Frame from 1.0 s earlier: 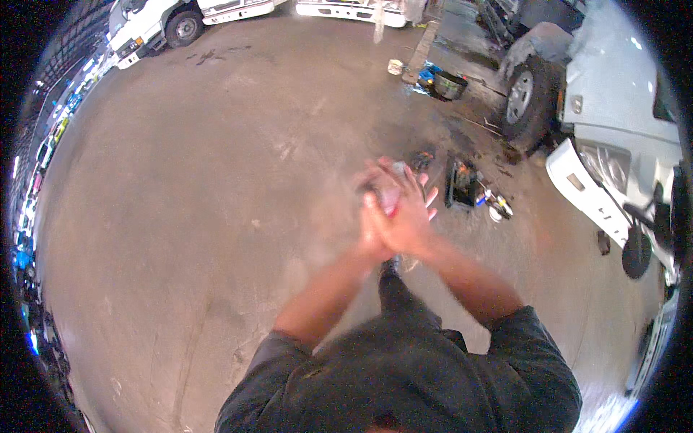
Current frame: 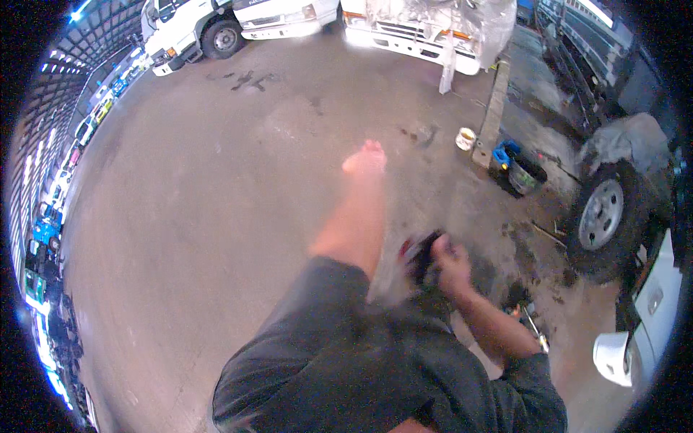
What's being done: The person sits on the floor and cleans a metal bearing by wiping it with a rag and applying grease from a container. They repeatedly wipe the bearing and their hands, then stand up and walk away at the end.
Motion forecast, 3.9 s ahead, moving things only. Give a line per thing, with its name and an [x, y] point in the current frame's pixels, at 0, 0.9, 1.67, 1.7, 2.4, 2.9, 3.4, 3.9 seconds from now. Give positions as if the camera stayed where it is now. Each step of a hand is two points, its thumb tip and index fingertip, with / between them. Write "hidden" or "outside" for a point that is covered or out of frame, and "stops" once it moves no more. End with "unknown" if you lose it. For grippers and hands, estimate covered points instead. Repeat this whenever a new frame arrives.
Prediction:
dirty dark and red rag: [422, 260] [568, 77] hidden hidden hidden hidden hidden hidden
left hand: [348, 159]/[360, 151] [350, 154]/[348, 163] [381, 119]/[374, 131] [379, 123]/[370, 134] [446, 220]/[443, 217] [412, 431]/[415, 428] outside outside
right hand: [437, 234]/[433, 230] [555, 77]/[564, 82] [454, 212]/[458, 216] [445, 226]/[449, 232] [297, 331]/[293, 334] [261, 396]/[260, 385] unknown

